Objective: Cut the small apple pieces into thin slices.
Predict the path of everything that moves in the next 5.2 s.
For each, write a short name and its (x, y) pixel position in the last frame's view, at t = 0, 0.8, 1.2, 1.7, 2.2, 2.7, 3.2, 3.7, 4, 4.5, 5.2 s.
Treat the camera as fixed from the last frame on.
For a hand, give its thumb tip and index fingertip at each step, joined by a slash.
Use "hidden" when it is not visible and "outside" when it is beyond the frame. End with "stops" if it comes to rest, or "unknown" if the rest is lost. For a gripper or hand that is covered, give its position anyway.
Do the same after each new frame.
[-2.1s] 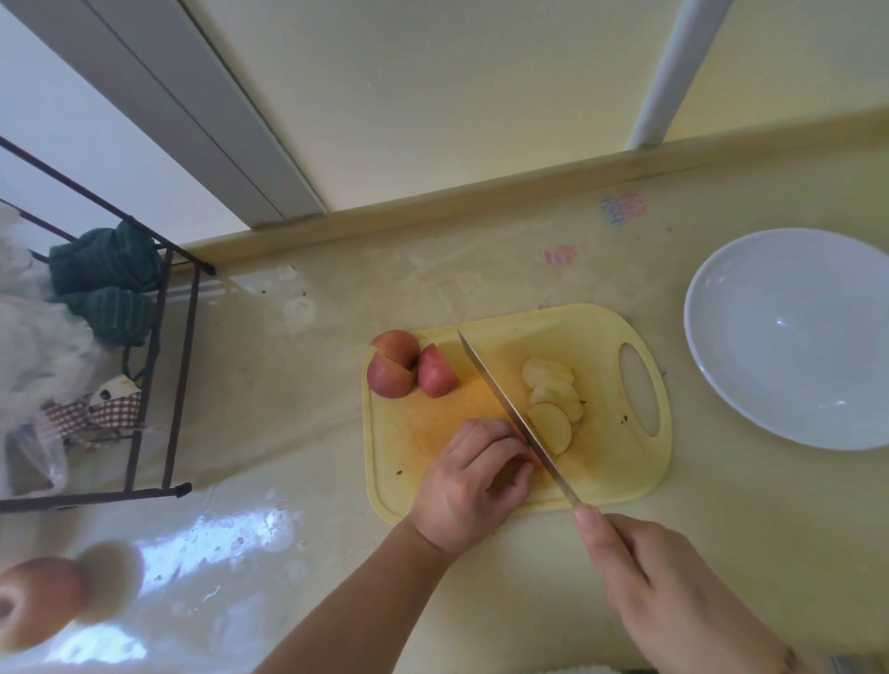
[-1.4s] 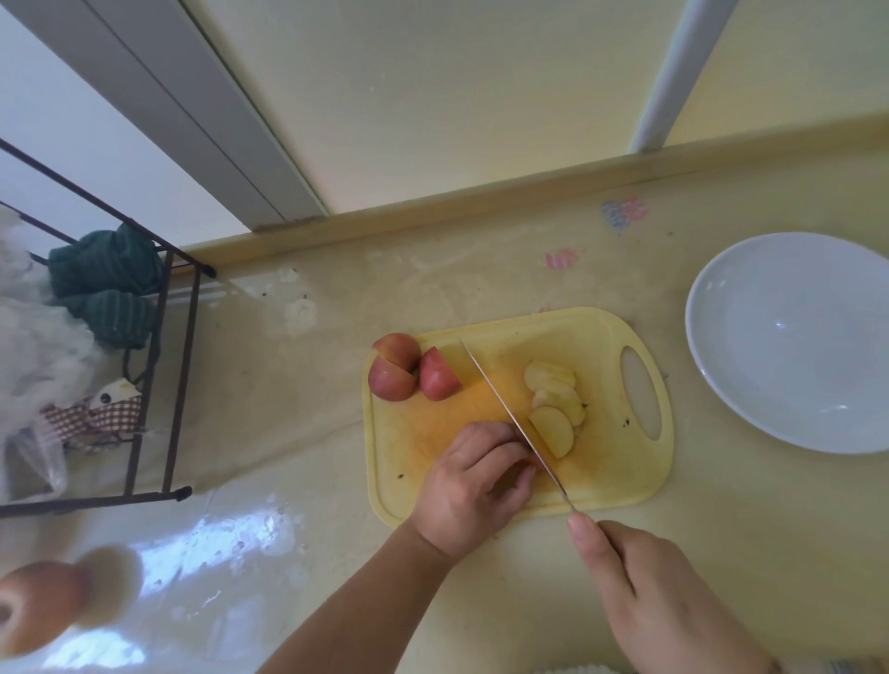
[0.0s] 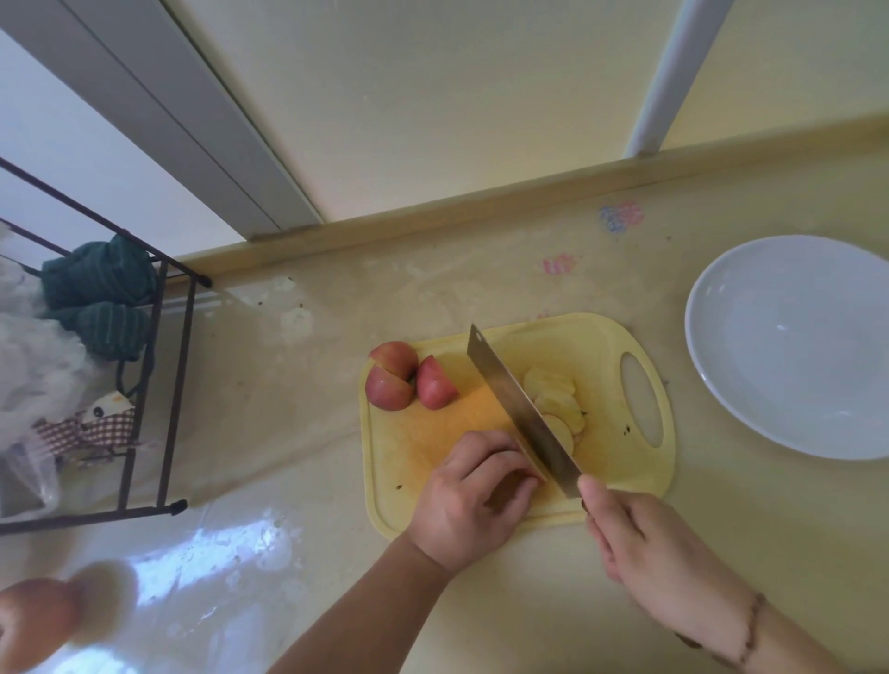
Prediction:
kitchen cleaver with dark handle: (531, 424) (521, 452) (517, 442) (525, 425) (523, 450) (517, 453) (524, 456) stops
right hand: (586, 481)/(613, 546) (586, 527)/(605, 600) (572, 520)/(589, 577) (581, 482)/(608, 549) (598, 556)/(618, 602) (582, 548)/(604, 602) (592, 547)/(613, 603) (593, 552)/(620, 613) (593, 556)/(616, 613) (595, 562)/(613, 617) (592, 547)/(615, 609)

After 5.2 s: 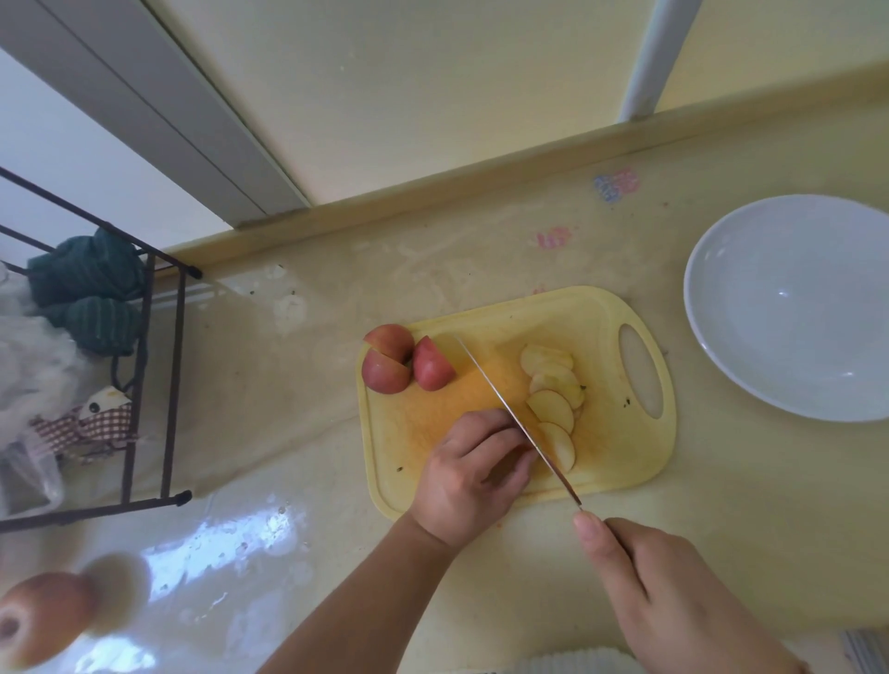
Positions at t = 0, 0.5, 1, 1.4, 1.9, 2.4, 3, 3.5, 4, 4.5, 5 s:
kitchen cleaver with dark handle: (528, 434) (522, 425) (526, 425) (532, 387) (522, 390) (545, 400) (664, 514) (610, 465) (550, 427) (531, 449) (530, 443)
small red apple wedge: (515, 450) (517, 451) (516, 450) (519, 444) (554, 453) (554, 453) (554, 453) (523, 449) (526, 453) (518, 450) (520, 448)
pair of thin apple slices: hidden hidden hidden hidden (558, 389) (572, 384) (553, 343) stops
left hand: (525, 443)/(521, 428) (525, 439)/(519, 430) (524, 443)/(521, 430) (526, 446)/(519, 435) (556, 436)/(544, 429) (570, 397)/(547, 392) (454, 334)/(463, 328) (540, 459)/(515, 422) (541, 462)/(523, 440) (530, 449)/(526, 440) (532, 446)/(528, 440)
right hand: (591, 518)/(616, 578) (586, 498)/(603, 559) (582, 499)/(608, 560) (588, 432)/(619, 499) (602, 463)/(630, 466) (587, 467)/(608, 442) (637, 544)/(665, 568) (687, 500)/(733, 580) (619, 496)/(670, 554) (627, 557)/(619, 583) (602, 529)/(623, 577)

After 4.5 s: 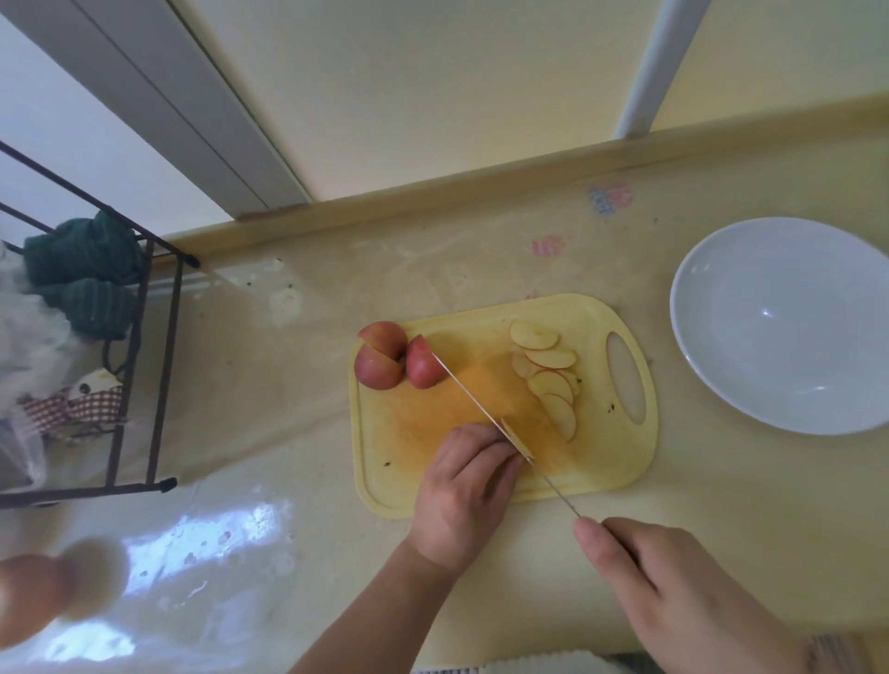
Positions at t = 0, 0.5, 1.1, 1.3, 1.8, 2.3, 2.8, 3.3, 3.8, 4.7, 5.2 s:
kitchen cleaver with dark handle: (517, 445) (516, 440) (504, 433) (500, 428) (505, 432) (510, 436) (508, 429) (499, 422) (506, 428) (499, 422) (505, 428)
right hand: (602, 548)/(595, 577) (581, 522)/(600, 572) (568, 512)/(601, 568) (563, 502)/(587, 561) (574, 517)/(604, 574) (570, 519)/(606, 578) (572, 508)/(604, 565) (553, 496)/(579, 557) (562, 505)/(594, 560) (556, 501)/(591, 562) (562, 509)/(595, 569)

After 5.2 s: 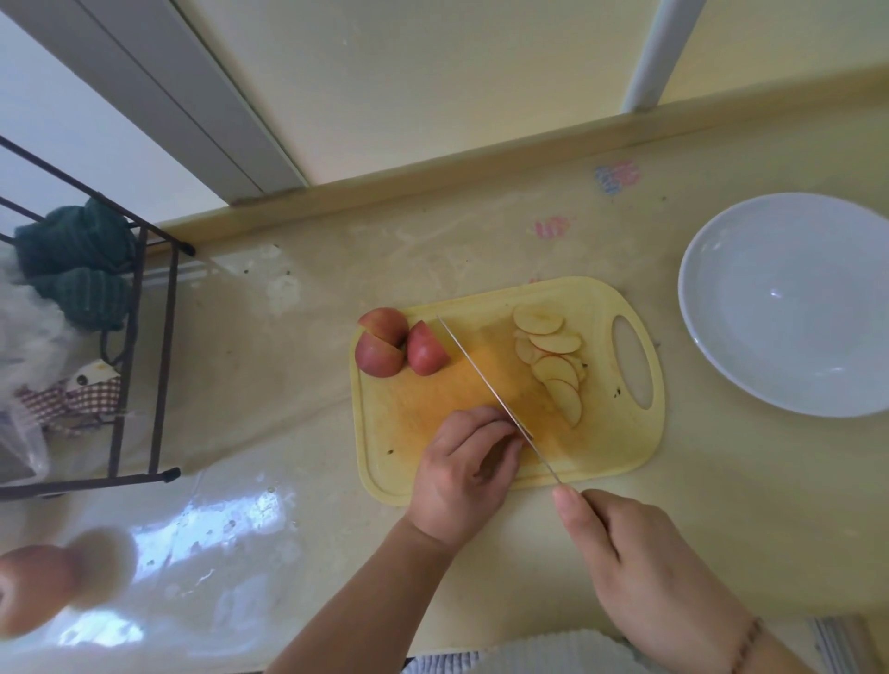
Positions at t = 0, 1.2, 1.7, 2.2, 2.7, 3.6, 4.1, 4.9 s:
kitchen cleaver with dark handle: (510, 414) (509, 412) (529, 378) (526, 391) (525, 403) (520, 418) (537, 395) (545, 433)
left hand: (510, 433)/(509, 422) (506, 428)/(507, 423) (505, 433)/(502, 424) (533, 431)/(518, 402) (528, 438)/(518, 410) (519, 433)/(509, 422) (528, 435)/(518, 411) (543, 394)/(527, 381)
right hand: (569, 496)/(602, 556) (559, 485)/(593, 546) (571, 436)/(601, 502) (587, 465)/(613, 522) (588, 470)/(624, 528) (585, 487)/(632, 550) (604, 468)/(645, 521) (615, 529)/(609, 494)

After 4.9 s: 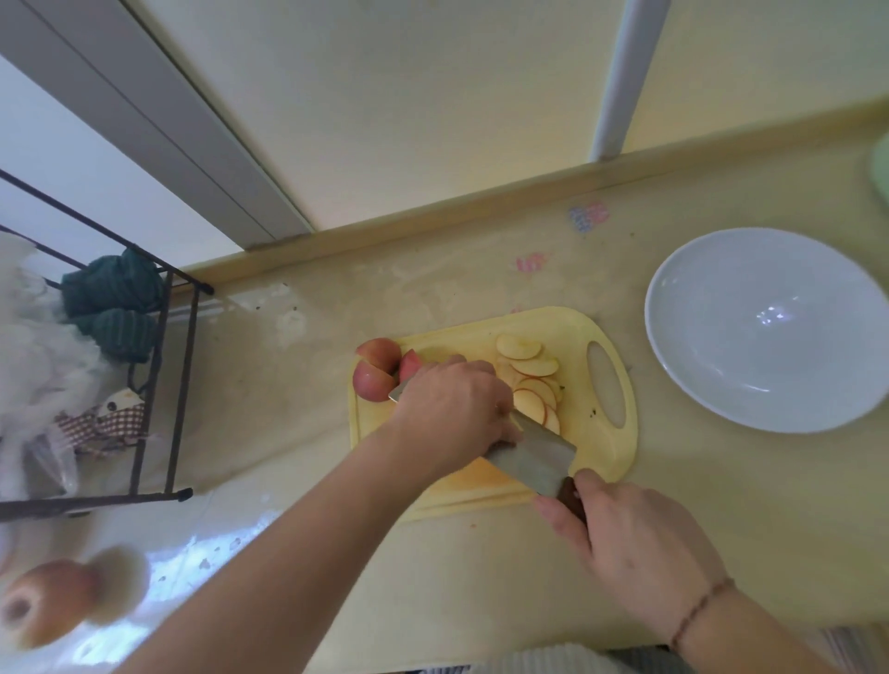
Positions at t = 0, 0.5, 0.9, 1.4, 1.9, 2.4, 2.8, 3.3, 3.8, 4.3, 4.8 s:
kitchen cleaver with dark handle: (514, 447) (600, 495) (554, 467) (504, 437) (497, 454) (544, 430) (524, 451) (514, 443) (505, 455) (494, 435) (501, 445)
small red apple wedge: (501, 450) (502, 448) (502, 448) (505, 456) (500, 456) (514, 449) (475, 449) (500, 457) (506, 457) stops
left hand: (519, 414)/(506, 403) (537, 391)/(539, 401) unknown
right hand: (566, 530)/(578, 506) (698, 619)/(693, 601) unknown

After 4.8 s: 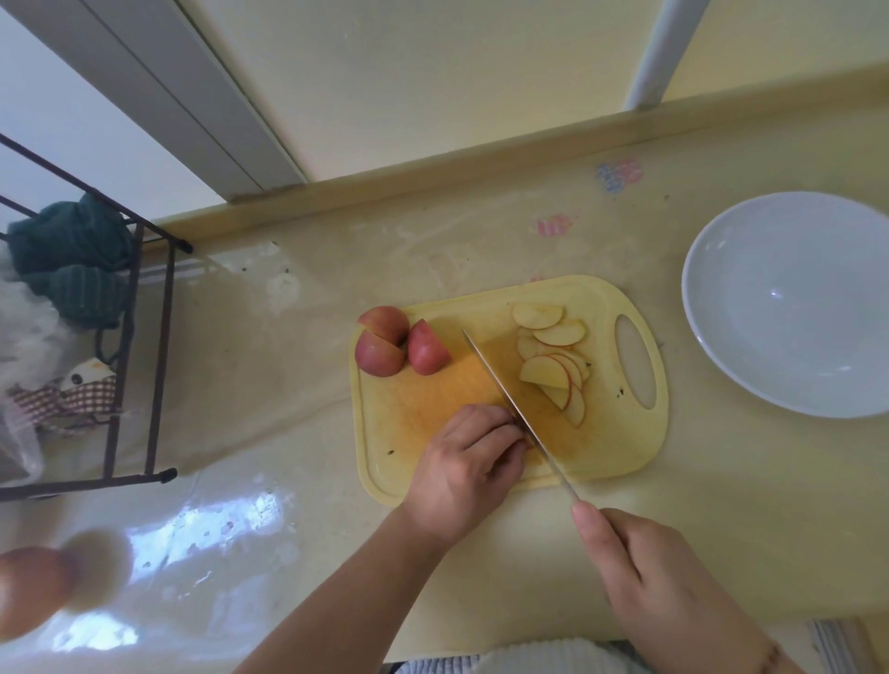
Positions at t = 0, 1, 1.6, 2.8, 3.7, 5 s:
kitchen cleaver with dark handle: (531, 429) (519, 415) (523, 426) (509, 406) (506, 400) (497, 390)
right hand: (585, 512)/(618, 569) (566, 495)/(598, 552) (577, 505)/(614, 564) (557, 488)/(583, 546) (551, 475)/(576, 541) (541, 458)/(556, 522)

